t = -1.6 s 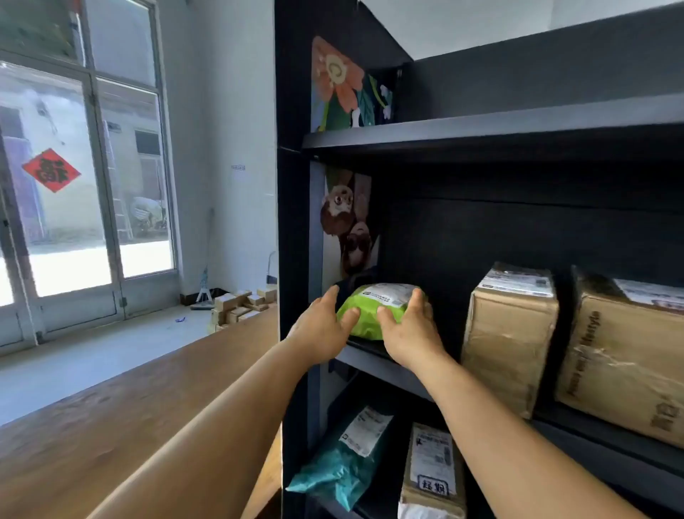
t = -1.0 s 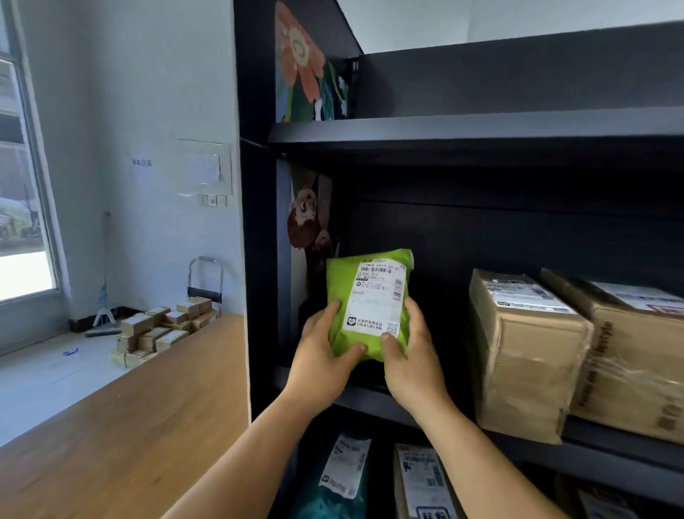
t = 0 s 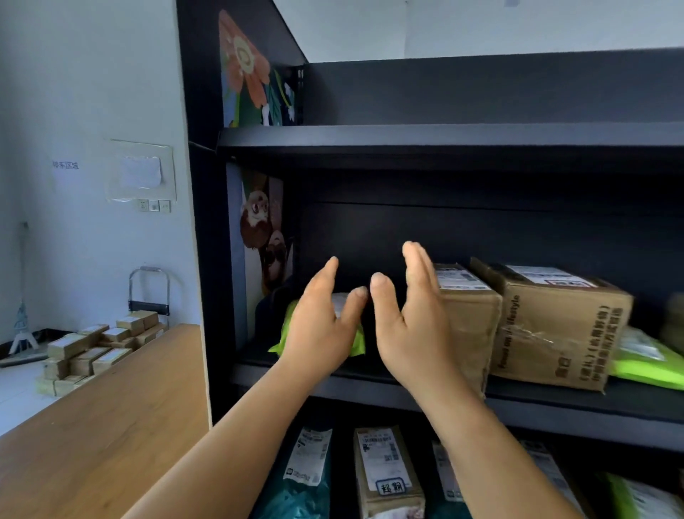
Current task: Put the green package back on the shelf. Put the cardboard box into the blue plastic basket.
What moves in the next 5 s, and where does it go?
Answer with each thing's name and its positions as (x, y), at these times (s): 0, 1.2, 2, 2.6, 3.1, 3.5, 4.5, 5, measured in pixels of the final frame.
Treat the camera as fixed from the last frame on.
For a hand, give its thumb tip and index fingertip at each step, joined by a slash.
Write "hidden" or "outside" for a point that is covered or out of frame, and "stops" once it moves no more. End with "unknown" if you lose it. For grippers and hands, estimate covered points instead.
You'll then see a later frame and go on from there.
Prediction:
narrow cardboard box: (462, 321) (470, 340) outside hidden hidden hidden hidden hidden
left hand: (363, 286)/(334, 249) (479, 348)/(489, 322) unknown
right hand: (377, 272)/(407, 233) (504, 336)/(497, 303) outside unknown

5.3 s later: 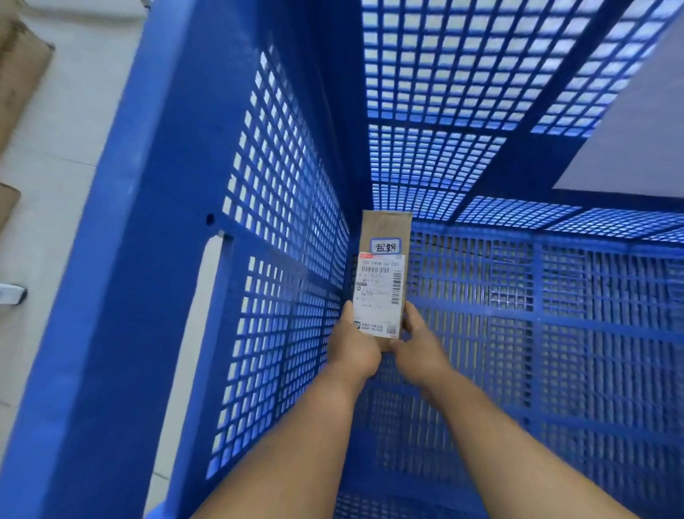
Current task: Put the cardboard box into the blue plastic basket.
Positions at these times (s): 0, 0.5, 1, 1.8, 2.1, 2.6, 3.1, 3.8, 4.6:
left hand: (376, 335)/(376, 307) (431, 313)/(397, 250) unknown
right hand: (385, 342)/(383, 298) (498, 329)/(543, 259) unknown

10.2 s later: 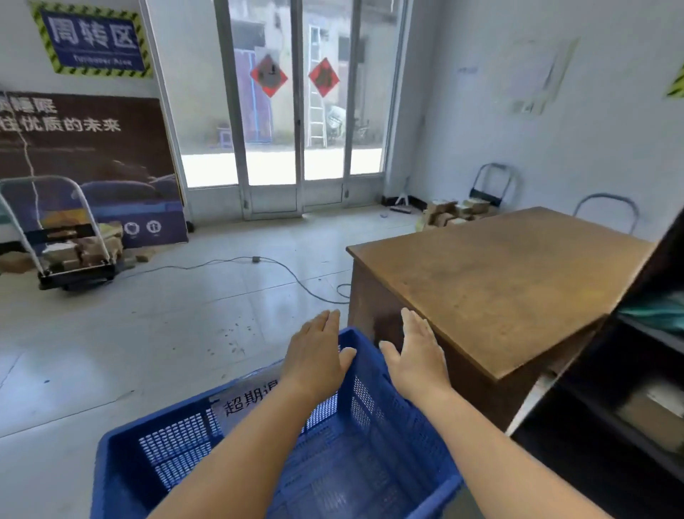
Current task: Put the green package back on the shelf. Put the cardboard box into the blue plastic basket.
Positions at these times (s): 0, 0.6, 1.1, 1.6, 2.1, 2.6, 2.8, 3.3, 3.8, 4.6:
left hand: (355, 340)/(335, 300) outside outside outside outside outside outside outside outside unknown
right hand: (383, 336)/(406, 303) outside outside outside outside outside outside outside unknown

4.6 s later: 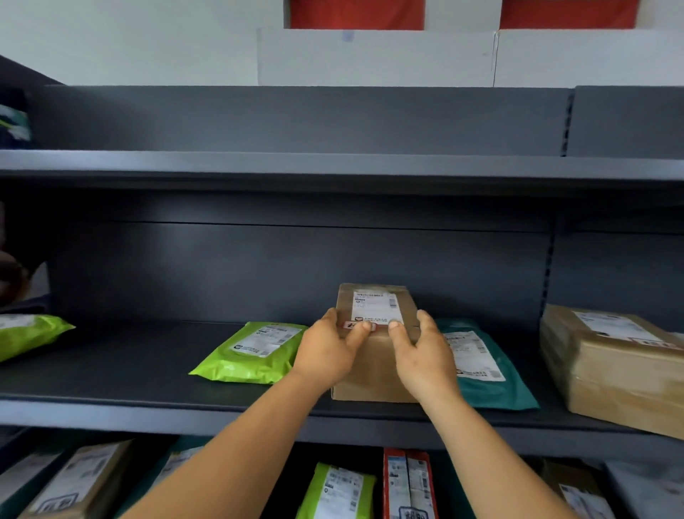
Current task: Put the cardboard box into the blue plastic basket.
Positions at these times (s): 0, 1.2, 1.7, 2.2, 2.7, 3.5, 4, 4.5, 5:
plain cardboard box with white label: (375, 342) outside hidden hidden hidden hidden hidden hidden hidden

